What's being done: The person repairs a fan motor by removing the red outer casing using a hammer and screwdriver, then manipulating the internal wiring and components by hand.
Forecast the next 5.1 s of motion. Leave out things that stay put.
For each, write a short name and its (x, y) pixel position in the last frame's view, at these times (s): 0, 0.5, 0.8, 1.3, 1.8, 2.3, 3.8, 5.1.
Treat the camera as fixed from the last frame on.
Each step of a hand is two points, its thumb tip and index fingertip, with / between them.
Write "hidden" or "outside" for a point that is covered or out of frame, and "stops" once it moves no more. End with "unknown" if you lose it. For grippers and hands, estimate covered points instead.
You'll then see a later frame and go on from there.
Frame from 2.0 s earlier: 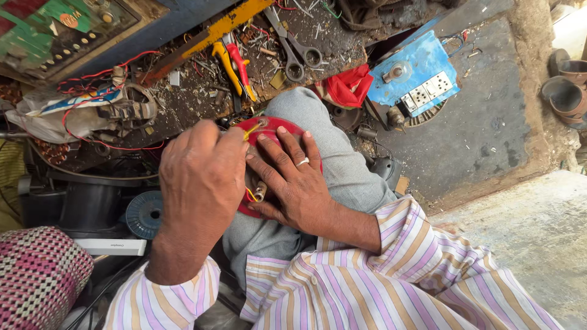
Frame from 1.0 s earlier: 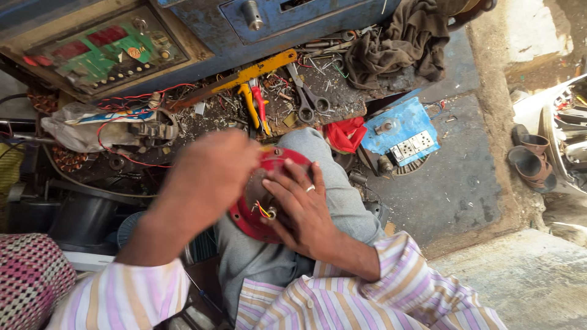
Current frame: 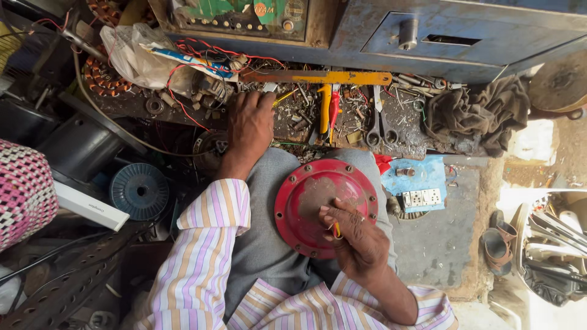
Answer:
yellow screwdriver: (278, 100) (259, 106) stops
yellow-handled pliers: (325, 110) (325, 110) (325, 110) (325, 110) (325, 110) (335, 100) (351, 105) (351, 105)
red-handled cutter: (334, 108) (334, 108) (334, 108) (334, 108) (334, 108) (345, 98) (358, 99) (358, 99)
yellow hacksaw blade: (316, 78) (316, 78) (316, 78) (316, 78) (316, 78) (316, 78) (316, 78) (337, 69)
left hand: (273, 111)/(271, 94) (317, 164)/(316, 155) (318, 163)/(317, 156) (289, 126)/(292, 120) (314, 106)/(310, 101) (311, 96)/(306, 94) (283, 92)/(287, 83) (281, 81)/(287, 73)
right hand: (330, 227)/(328, 214) (310, 244)/(324, 217) (313, 251)/(327, 211) (324, 253)/(345, 196) (373, 216)/(365, 186) (331, 131)/(359, 97) (335, 205)/(341, 186) (336, 204)/(341, 188)

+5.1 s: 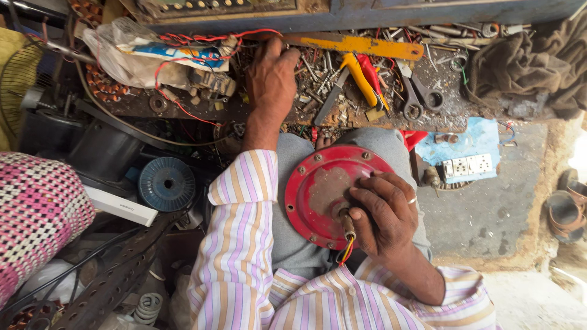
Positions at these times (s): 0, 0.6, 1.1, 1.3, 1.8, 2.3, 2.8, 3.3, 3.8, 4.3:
yellow hacksaw blade: (350, 44) hidden hidden hidden hidden hidden hidden (311, 108) stops
left hand: (288, 61)/(294, 51) (288, 209)/(282, 203) (293, 211)/(291, 206) (294, 208)/(291, 203) (291, 209)/(291, 202) (291, 208)/(291, 202) (290, 211)/(288, 205) (292, 216)/(287, 208) stops
right hand: (349, 206)/(355, 189) (339, 239)/(334, 183) (338, 232)/(330, 179) (338, 230)/(328, 177) (335, 233)/(327, 179) (336, 232)/(326, 178) (337, 230)/(328, 179) (336, 237)/(325, 182) (334, 237)/(324, 182) (330, 241)/(321, 183)

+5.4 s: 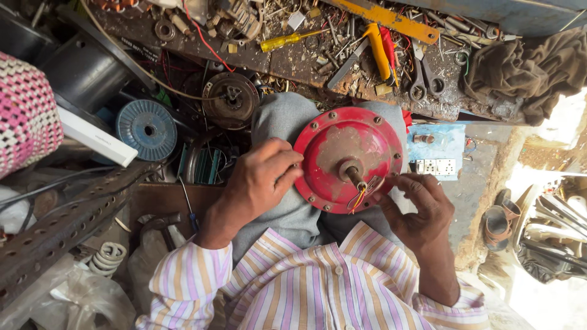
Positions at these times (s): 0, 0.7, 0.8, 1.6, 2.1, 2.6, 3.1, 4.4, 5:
right hand: (376, 193)/(392, 175) (408, 198)/(416, 193) (408, 205)/(416, 200) (389, 217)/(392, 211) (368, 199)/(370, 192) (367, 195)/(370, 190) (372, 189)/(374, 190) (365, 189)/(370, 190) (362, 192)/(369, 193)

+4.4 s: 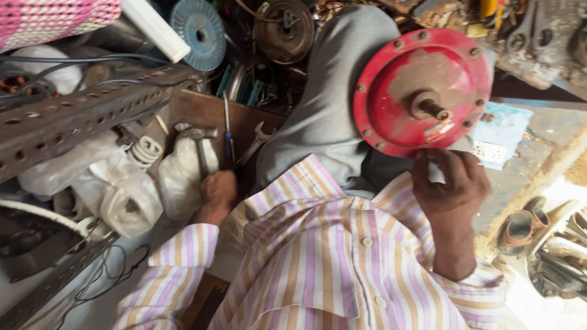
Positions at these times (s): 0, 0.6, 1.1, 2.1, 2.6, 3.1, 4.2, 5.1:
red fan motor: (422, 93) (422, 93) (411, 102) (406, 96) (403, 97) (398, 94) (406, 100) (400, 87)
green-handled screwdriver: hidden (255, 142) (333, 117) (356, 95) (355, 98) (344, 89) (368, 92) (419, 158)
left hand: (237, 184)/(232, 185) (243, 164)/(238, 142) (322, 133)/(317, 112) (331, 111)/(334, 92) (324, 114)/(344, 93) (334, 96)/(322, 92) (332, 123)/(343, 102) (412, 170)/(400, 156)
right hand: (425, 153)/(431, 154) (421, 155)/(429, 157) (405, 132)/(462, 84) (390, 100)/(464, 38) (391, 104)/(461, 37) (385, 100)/(457, 41) (394, 105)/(484, 22) (395, 108)/(416, 18)

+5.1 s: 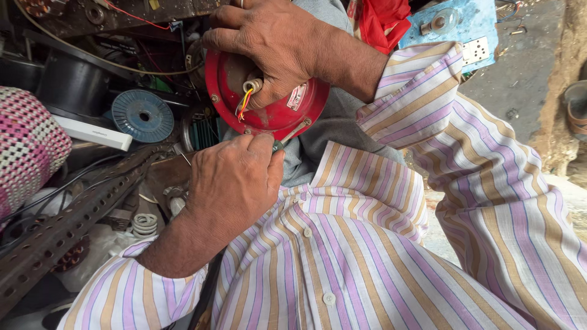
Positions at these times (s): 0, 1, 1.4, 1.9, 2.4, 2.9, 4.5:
red fan motor: (266, 81) (253, 73) (254, 74) (254, 71) (252, 70) (260, 81) (305, 78)
left hand: (281, 156)/(264, 150) (292, 167)/(287, 161) (281, 143)/(272, 141) (297, 174)/(290, 170) (275, 156)/(270, 155) (248, 166)/(248, 154) (198, 209)/(187, 210)
right hand: (259, 105)/(206, 36) (256, 99)/(204, 37) (252, 96)/(207, 32) (256, 94)/(203, 22) (245, 97)/(197, 25) (247, 104)/(196, 30) (314, 71)/(300, 30)

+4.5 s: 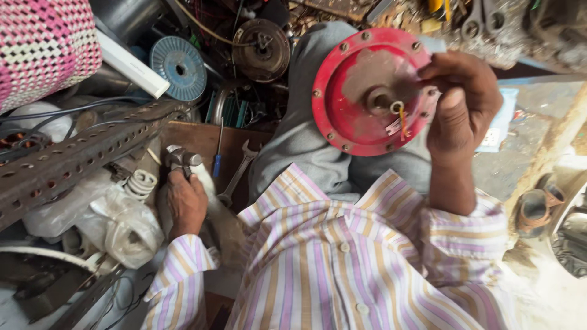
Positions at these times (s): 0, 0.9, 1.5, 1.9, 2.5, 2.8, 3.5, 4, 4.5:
steel claw hammer: (185, 174) (173, 185) (224, 204) (241, 185) (233, 186) (230, 186) (247, 161) (301, 129) (342, 131)
white plastic bag: (209, 204) (209, 204) (209, 204) (209, 204) (184, 205) (173, 163) (187, 165) stops
left hand: (196, 175)/(183, 171) (183, 168)/(185, 168) (234, 183)/(240, 192) (231, 235)/(223, 206) (142, 215)/(143, 199) (128, 181)/(125, 176) (223, 209)/(231, 189) (289, 178)/(292, 160) (317, 193)/(327, 151)
right hand: (467, 101)/(446, 62) (332, 196)/(342, 152) (225, 195)/(210, 156) (236, 129)/(246, 127) (233, 128)/(241, 127) (231, 128)/(238, 125) (244, 113)/(255, 105) (425, 164)/(492, 89) (373, 147)/(429, 56)

